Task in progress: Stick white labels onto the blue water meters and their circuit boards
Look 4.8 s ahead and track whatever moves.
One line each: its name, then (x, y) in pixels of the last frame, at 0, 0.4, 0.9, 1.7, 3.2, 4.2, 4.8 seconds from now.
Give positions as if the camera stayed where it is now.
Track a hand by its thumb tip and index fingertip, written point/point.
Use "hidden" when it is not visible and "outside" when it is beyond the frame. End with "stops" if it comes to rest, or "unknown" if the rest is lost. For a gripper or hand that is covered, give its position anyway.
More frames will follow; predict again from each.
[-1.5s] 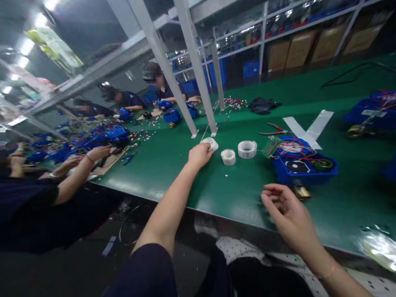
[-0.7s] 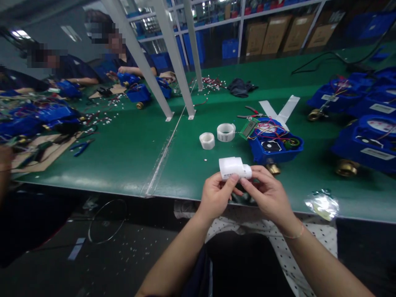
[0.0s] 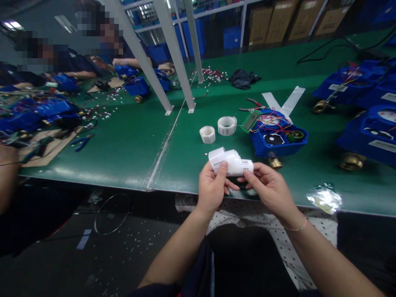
left hand: (227, 161)/(228, 160) (226, 159)/(227, 159) (226, 159)/(227, 158) (227, 159)/(227, 160) (230, 168)/(226, 168) (229, 171)/(225, 165) (230, 177)/(230, 172)
right hand: (242, 172)/(242, 171) (241, 173)/(242, 169) (240, 173)/(239, 166) (244, 170)/(240, 172) (244, 177)/(240, 178) (242, 181)/(238, 175) (236, 187)/(238, 177)

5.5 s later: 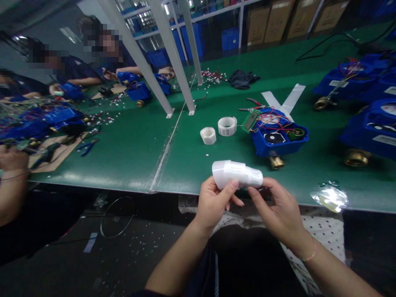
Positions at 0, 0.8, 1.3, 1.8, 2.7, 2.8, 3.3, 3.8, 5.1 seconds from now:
large roll of white labels: (236, 174) (231, 179) (226, 183) (228, 184) (181, 136) stops
white barcode label: hidden hidden hidden hidden (326, 157) (329, 148) (330, 124) (346, 136) (342, 150)
green circuit board: (250, 121) (250, 121) (250, 121) (250, 121) (250, 121) (250, 121) (249, 119) (283, 116) (288, 129)
left hand: (238, 180)/(237, 178) (232, 184)/(231, 178) (236, 194)/(239, 184) (249, 204)/(246, 185) (188, 134)/(186, 127) (205, 132)/(202, 127) (244, 124)/(241, 128) (261, 126)/(269, 118) (262, 140)/(276, 130)
right hand: (250, 191)/(248, 185) (260, 194)/(270, 179) (256, 192)/(255, 185) (261, 195)/(259, 188) (320, 174)/(327, 162) (318, 168)/(333, 154) (306, 150)/(332, 128) (321, 162)/(348, 141) (328, 172)/(346, 154)

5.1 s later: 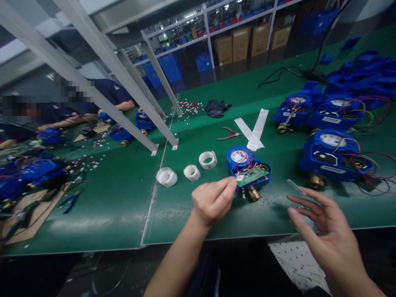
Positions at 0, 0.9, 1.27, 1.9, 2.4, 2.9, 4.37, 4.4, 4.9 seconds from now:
white barcode label: (296, 187) (293, 187) (262, 179) (250, 169) (256, 169) hidden hidden hidden hidden
blue water meter: (247, 169) (248, 169) (249, 175) (248, 174) (254, 176) (256, 194) (251, 177) stops
green circuit board: (251, 177) (226, 156) (226, 156) (226, 156) (226, 156) (226, 156) (250, 191) (250, 191) (247, 192)
left hand: (232, 188)/(239, 184) (245, 188)/(253, 180) (239, 189)/(245, 170) (238, 186)/(244, 169) (240, 187)/(247, 171) (253, 216)/(258, 215) (228, 195)/(232, 192) (228, 194)/(232, 192) (226, 194)/(228, 187)
right hand: (289, 211)/(300, 189) (308, 191)/(296, 187) (271, 177)/(271, 178) (256, 166)/(258, 168) (248, 171)/(269, 154) (278, 218)/(287, 209) (256, 195)/(259, 177) (256, 195)/(259, 178) (261, 196)/(254, 197)

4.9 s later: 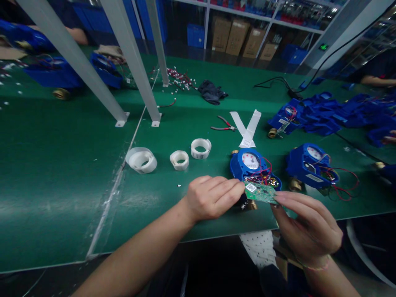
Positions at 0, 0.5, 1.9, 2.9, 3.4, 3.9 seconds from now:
blue water meter: (311, 166) (311, 166) (311, 166) (317, 164) (344, 142) (361, 134)
green circuit board: (261, 193) (247, 167) (238, 161) (231, 167) stops
left hand: (238, 194)/(244, 186) (235, 178)/(233, 180) (230, 175)/(228, 181) (207, 160)/(212, 169) (204, 153)/(208, 161) (205, 152)/(208, 160)
right hand: (274, 199)/(276, 201) (260, 186)/(285, 160) (232, 165)/(232, 165) (296, 176)/(305, 161) (320, 150)/(324, 139) (317, 148)/(331, 139)

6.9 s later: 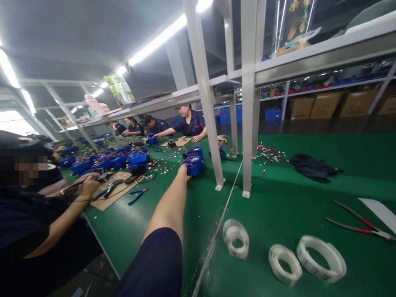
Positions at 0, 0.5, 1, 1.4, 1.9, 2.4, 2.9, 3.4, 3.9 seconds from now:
blue water meter: (194, 165) (186, 179) (162, 264) outside hidden hidden hidden hidden hidden
left hand: (189, 160)/(191, 163) (183, 176)/(184, 179) (155, 276)/(155, 270) outside unknown

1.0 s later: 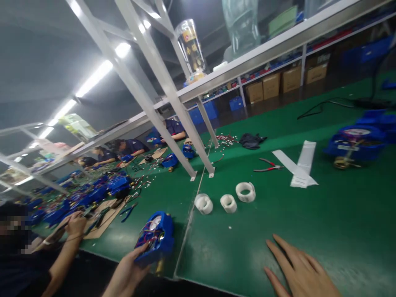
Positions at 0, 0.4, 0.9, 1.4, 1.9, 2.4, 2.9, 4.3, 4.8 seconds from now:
blue water meter: (155, 238) (260, 252) (326, 224) (323, 220) (312, 218) stops
green circuit board: (282, 208) (282, 208) (282, 208) (283, 187) (280, 194) (285, 198) (283, 202) (287, 211) (287, 212)
left hand: (152, 244)/(152, 243) (247, 251)/(246, 247) (318, 227)/(305, 216) (283, 201)/(279, 187) (281, 205)/(276, 193) (281, 211)/(280, 197) (284, 215)/(284, 200) (292, 224)/(287, 216) (293, 226)/(289, 218)

